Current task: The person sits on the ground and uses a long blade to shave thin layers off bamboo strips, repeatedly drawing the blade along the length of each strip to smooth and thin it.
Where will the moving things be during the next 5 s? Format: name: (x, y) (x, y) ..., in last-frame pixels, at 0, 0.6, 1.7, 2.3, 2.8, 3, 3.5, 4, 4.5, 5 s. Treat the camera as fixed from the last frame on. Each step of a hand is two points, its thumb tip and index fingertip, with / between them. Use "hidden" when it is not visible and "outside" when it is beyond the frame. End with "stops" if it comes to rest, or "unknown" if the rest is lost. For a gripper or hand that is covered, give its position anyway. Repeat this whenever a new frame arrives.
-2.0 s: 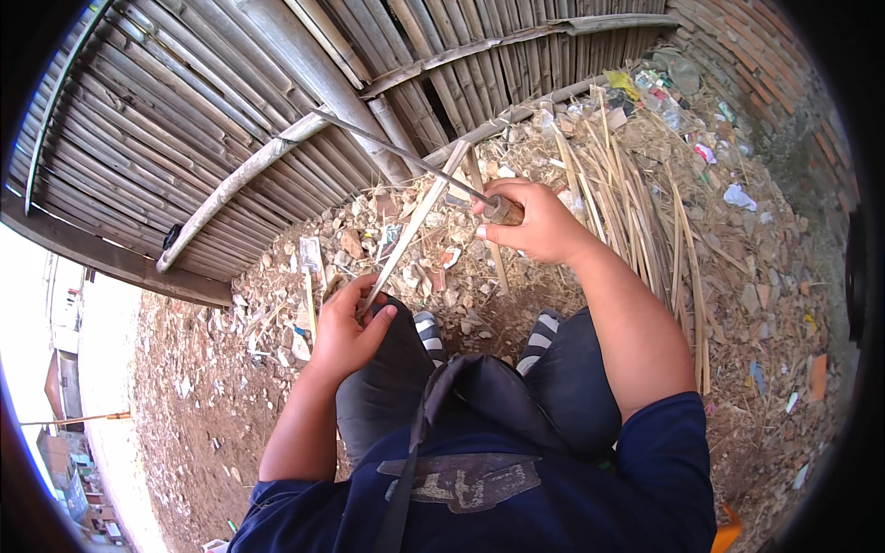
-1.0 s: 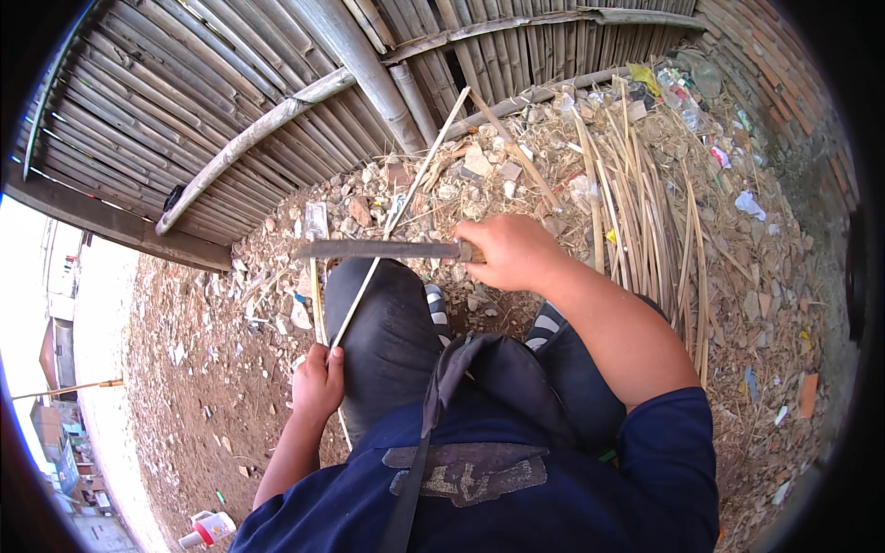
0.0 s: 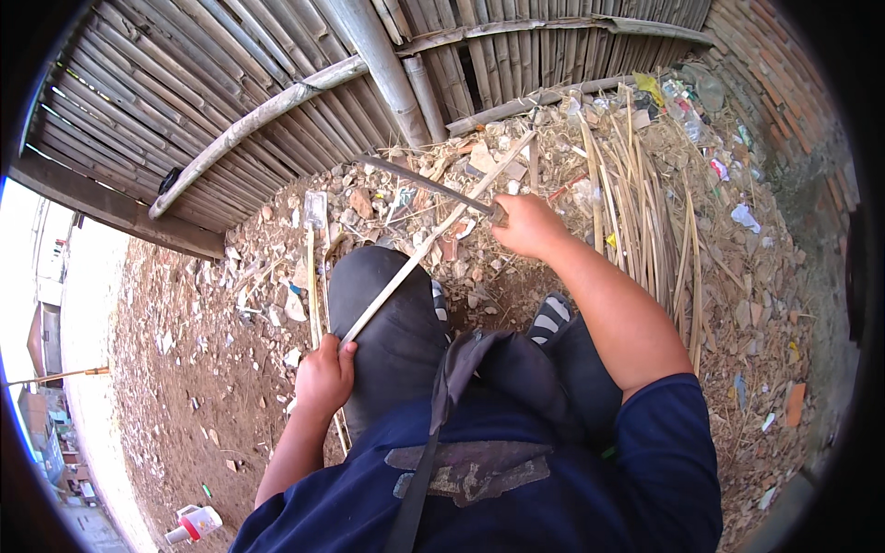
long knife with wooden handle: (433, 185) (421, 209) (469, 182) (476, 181) (438, 229) (506, 184) (509, 175) (483, 160) (480, 164) (504, 136)
wide tan bamboo strip: (429, 242) (416, 235) (451, 240) (452, 242) (446, 241) (469, 241) (475, 239) (468, 224) (442, 231) (310, 247)
left hand: (350, 344)/(335, 354) (346, 343)/(335, 356) (331, 374)/(323, 391) (337, 379)/(321, 391) (339, 381)/(322, 392) (347, 374)/(330, 385) (350, 374)/(333, 385) (341, 373)/(327, 385) (307, 370)/(294, 386) (264, 380)/(261, 399)
right hand: (490, 234)/(497, 225) (491, 237)/(496, 227) (513, 226)/(523, 202) (537, 215)/(540, 193) (526, 230)/(525, 221) (565, 216)/(563, 205) (568, 210)/(560, 194) (557, 199)/(543, 175) (553, 204)/(547, 182) (553, 189)/(559, 171)

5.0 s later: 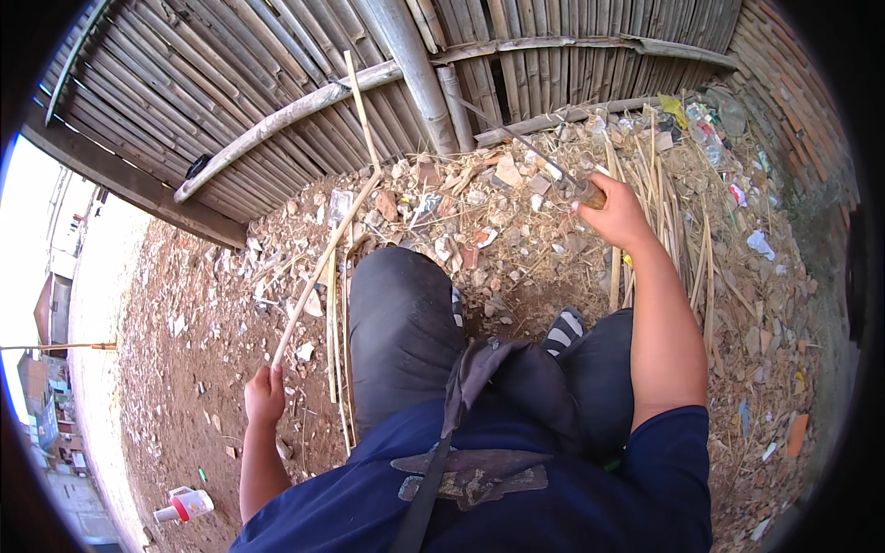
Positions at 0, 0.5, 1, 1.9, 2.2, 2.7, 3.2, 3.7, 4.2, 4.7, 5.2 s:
long knife with wooden handle: (534, 149) (526, 146) (583, 105) (649, 338) (658, 345) (660, 348) (667, 358) (685, 320) (643, 245) (570, 203) (442, 203)
wide tan bamboo strip: (336, 242) (338, 328) stops
long pale bamboo strip: hidden hidden hidden hidden hidden hidden (666, 329) (674, 272) (577, 211) (503, 261) (449, 235)
left hand: (277, 367)/(272, 386) (317, 410)/(299, 409) (338, 418)/(341, 426) (333, 387)/(331, 388) (329, 388)/(329, 393) (335, 392)/(335, 397) (345, 393)/(345, 398) (319, 357)/(318, 355) (444, 224)/(437, 166) (363, 275)/(349, 262) (355, 347)/(353, 364)
right hand: (577, 204)/(584, 187) (575, 210)/(583, 189) (612, 190)/(622, 169) (643, 404)/(653, 398) (647, 406)/(654, 398) (642, 405)/(652, 399) (646, 417)/(659, 413) (673, 389)/(687, 377) (676, 318)/(678, 285) (652, 256)/(649, 219) (526, 234)/(531, 205)

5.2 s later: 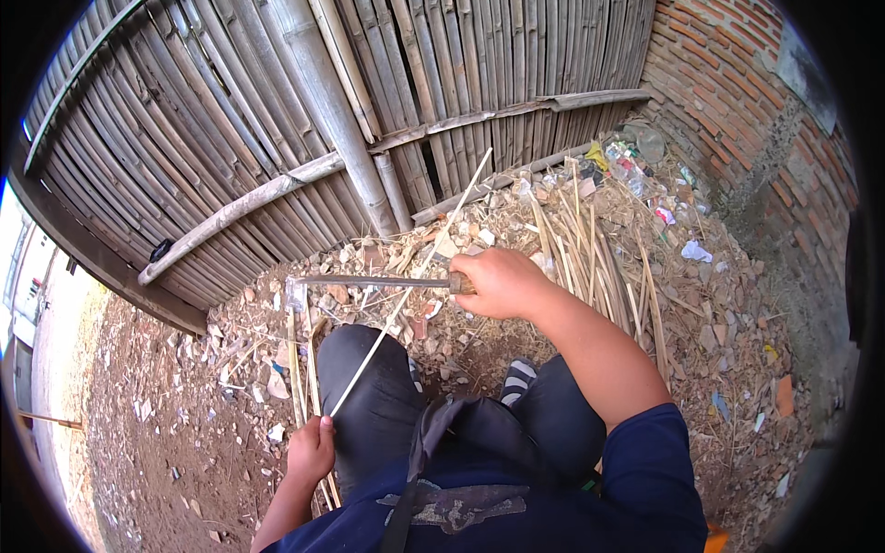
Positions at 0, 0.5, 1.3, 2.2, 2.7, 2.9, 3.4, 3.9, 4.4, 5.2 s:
long knife with wooden handle: (387, 282) (373, 327) (379, 308) (425, 236) (417, 268) (385, 287) (378, 297) (395, 277) (429, 252) (428, 251)
long pale bamboo strip: (397, 310) (389, 326) (396, 322) (396, 324) (401, 323) (396, 321) (391, 322) (394, 323) (400, 327) (397, 330)
right hand: (461, 298)/(462, 273) (449, 323)/(442, 308) (450, 314)/(449, 296) (465, 291)/(468, 274) (465, 303)/(463, 288) (455, 309)/(451, 294) (454, 311)/(454, 297) (458, 313)/(458, 305) (474, 293)/(472, 279) (472, 293)/(473, 281)

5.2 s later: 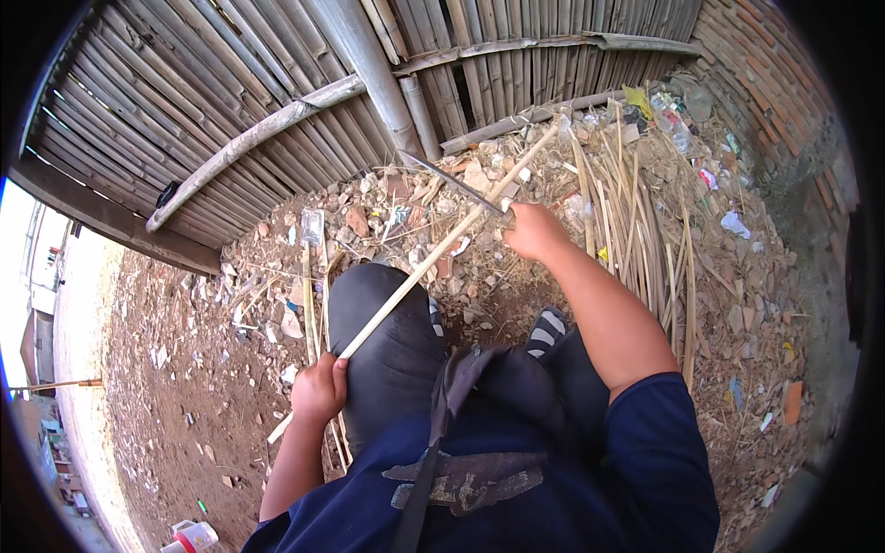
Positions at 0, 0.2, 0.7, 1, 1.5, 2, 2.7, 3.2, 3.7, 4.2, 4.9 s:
long knife with wooden handle: (459, 184) (404, 235) (423, 207) (408, 237) (406, 237) (395, 236) (436, 196) (409, 224) (406, 231) (469, 170) (408, 223)
long pale bamboo strip: (419, 271) (422, 259) (426, 250) (410, 256) (418, 278) (414, 273) (416, 265) (421, 265) (429, 262) (423, 260) (422, 256)
left hand: (341, 362)/(330, 373) (339, 365)/(330, 376) (341, 364)/(330, 374) (337, 375)/(329, 383) (343, 383)/(337, 386) (341, 378)/(334, 389) stops
right hand: (506, 234)/(507, 221) (491, 253)/(485, 231) (497, 243)/(501, 226) (490, 257)/(489, 238) (487, 260)/(485, 243) (475, 262)/(472, 238) (503, 242)/(499, 223) (494, 250)/(494, 234) (493, 247)/(489, 229) (518, 220)/(520, 208) (494, 248)/(494, 236)

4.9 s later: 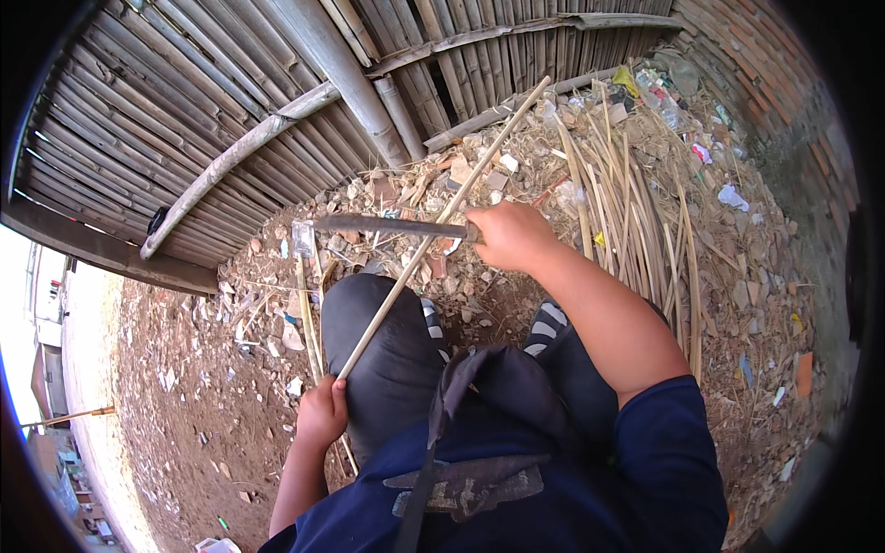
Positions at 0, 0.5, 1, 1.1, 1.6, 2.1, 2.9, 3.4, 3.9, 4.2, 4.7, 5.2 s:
long knife with wooden handle: (397, 227) (383, 252) (425, 195) (426, 206) (481, 141) (429, 210) (450, 163) (438, 202) (426, 202) (439, 171) (432, 175) (422, 207)
long pale bamboo strip: (416, 259) (415, 263) (411, 260) (412, 267) (417, 259) (421, 264) (414, 247) (426, 268) (428, 253) (426, 247) stops
left hand: (342, 382)/(335, 393) (340, 380)/(335, 391) (346, 376)/(338, 388) (343, 373)/(335, 384) (339, 378)/(331, 389) (342, 377)/(330, 393) (325, 402)/(317, 412) (324, 404)/(315, 411) (328, 403)/(320, 414) stops
right hand: (488, 245)/(487, 233) (476, 256)/(470, 238) (496, 228)/(493, 219) (503, 230)/(500, 221) (532, 200)/(537, 183) (512, 235)/(507, 220) (517, 211)/(514, 197) (527, 222)/(515, 206) (517, 224)/(514, 205) (518, 208)/(518, 190) (521, 211)/(514, 191) (523, 219)/(513, 204)

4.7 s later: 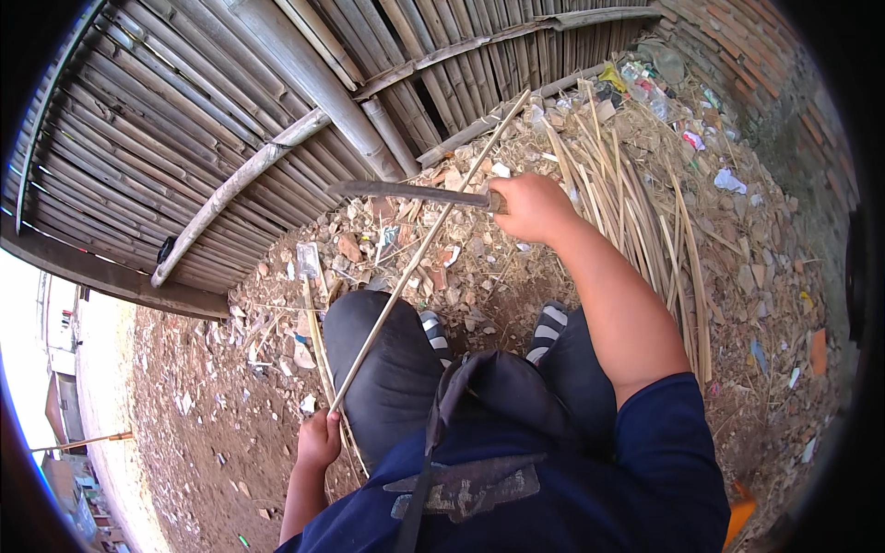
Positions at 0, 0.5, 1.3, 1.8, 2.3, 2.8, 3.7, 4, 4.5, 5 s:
long knife with wooden handle: (416, 192) (409, 224) (416, 202) (418, 211) (465, 165) (484, 139) (491, 96) (426, 203) (409, 235) (436, 199)
long pale bamboo strip: (419, 254) (420, 258) (422, 263) (426, 266) (424, 264) (418, 260) (423, 264) (425, 270) (423, 271) (419, 278)
right hand: (504, 218)/(497, 199) (507, 225)/(497, 212) (510, 220)/(501, 206) (510, 222)/(502, 207) (522, 206)/(518, 195) (530, 191)/(532, 176) (484, 184)/(486, 185) (501, 227)/(504, 214) (495, 238)/(490, 218) (504, 225)/(501, 220)

